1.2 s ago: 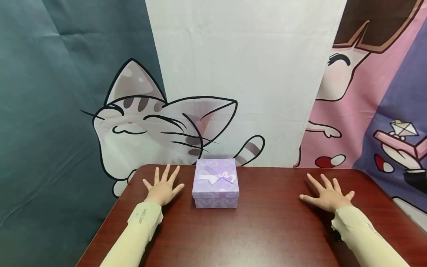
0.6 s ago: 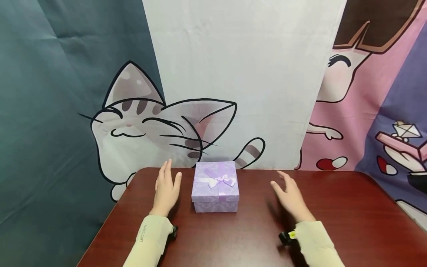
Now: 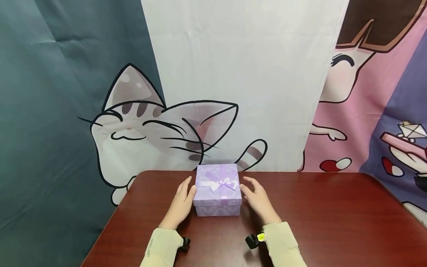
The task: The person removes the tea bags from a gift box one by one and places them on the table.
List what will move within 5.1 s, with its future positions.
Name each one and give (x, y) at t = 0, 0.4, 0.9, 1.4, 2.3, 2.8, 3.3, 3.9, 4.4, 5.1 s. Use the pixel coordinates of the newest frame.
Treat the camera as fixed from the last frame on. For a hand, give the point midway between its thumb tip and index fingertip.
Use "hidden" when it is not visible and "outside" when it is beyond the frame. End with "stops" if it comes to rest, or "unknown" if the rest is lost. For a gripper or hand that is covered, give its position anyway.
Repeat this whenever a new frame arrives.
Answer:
purple gift box lid with bow: (218, 184) (218, 184) (217, 183) (217, 183) (217, 182) (217, 181) (217, 174) (218, 165) (231, 167) (266, 173)
left hand: (192, 182) (196, 185) (199, 191) (199, 191) (198, 189) (198, 188) (196, 182) (195, 177) (211, 179) (248, 183)
right hand: (241, 183) (238, 184) (236, 190) (236, 190) (236, 189) (236, 187) (237, 181) (241, 172) (257, 170) (290, 170)

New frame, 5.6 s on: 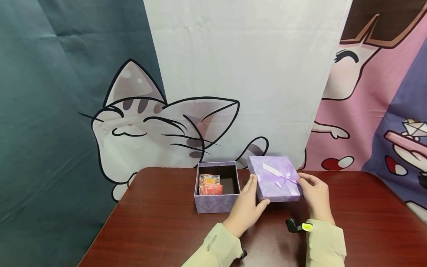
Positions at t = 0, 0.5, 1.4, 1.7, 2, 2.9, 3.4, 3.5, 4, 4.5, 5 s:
purple gift box lid with bow: (274, 178) (273, 186) stops
left hand: (262, 188) (260, 197) (263, 198) (270, 202) (265, 201) (205, 179) (203, 188) (202, 188) unknown
right hand: (299, 176) (298, 183) (291, 186) (292, 181) (287, 175) (242, 179) (228, 181) (226, 180) (216, 183) (217, 191) (219, 189)

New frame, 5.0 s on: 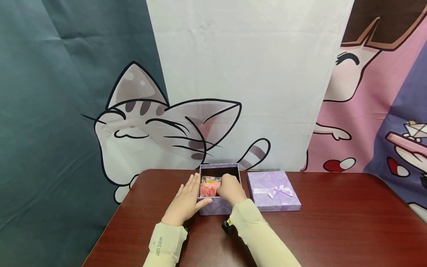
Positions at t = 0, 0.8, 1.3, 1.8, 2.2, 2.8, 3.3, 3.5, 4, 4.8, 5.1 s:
red and black tea bag: (209, 191) (211, 187) (212, 186) (220, 180) (230, 182) (227, 207) (223, 228) (221, 233) (214, 238) (210, 237) (210, 236)
right hand: (221, 191) (218, 181) (217, 179) (228, 175) (241, 179) (236, 197) (231, 216) (228, 221) (225, 230) (222, 229) (222, 222)

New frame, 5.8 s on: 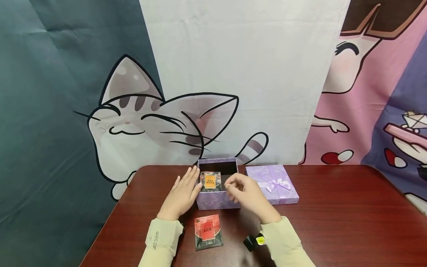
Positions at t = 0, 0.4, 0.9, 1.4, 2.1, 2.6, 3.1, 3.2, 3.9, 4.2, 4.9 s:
dark tea bag with yellow label: (211, 182) (211, 182) (211, 182) (210, 182) (210, 181) (209, 181) (209, 178) (209, 177) (211, 169) (213, 166) (222, 188)
right hand: (225, 187) (223, 181) (216, 176) (216, 177) (218, 180) (217, 179) (216, 174) (216, 174) (220, 168) (223, 168) (234, 193)

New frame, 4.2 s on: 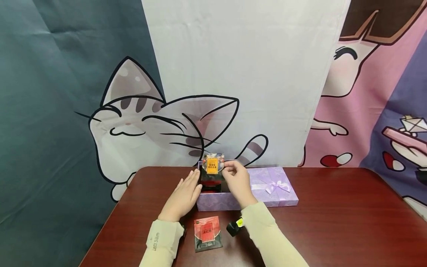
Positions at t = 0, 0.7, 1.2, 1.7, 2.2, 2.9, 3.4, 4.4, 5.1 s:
dark tea bag with yellow label: (213, 168) (222, 190) (228, 213) (232, 223) (233, 228) stops
right hand: (223, 169) (234, 194) (240, 217) (244, 224) (245, 226) (242, 228) (238, 224) (224, 174) (214, 172)

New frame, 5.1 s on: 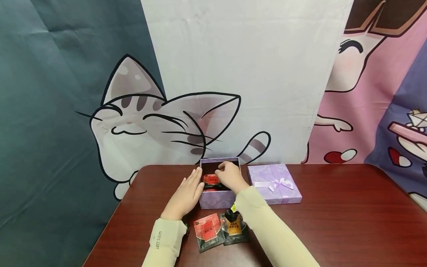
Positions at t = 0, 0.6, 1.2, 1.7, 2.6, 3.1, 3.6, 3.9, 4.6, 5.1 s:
red and black tea bag: (211, 181) (211, 181) (212, 180) (213, 178) (212, 176) (213, 174) (213, 170) (214, 166) (224, 164) (242, 187)
right hand: (217, 170) (219, 175) (219, 179) (221, 181) (218, 176) (219, 171) (220, 166) (220, 163) (234, 163) (253, 186)

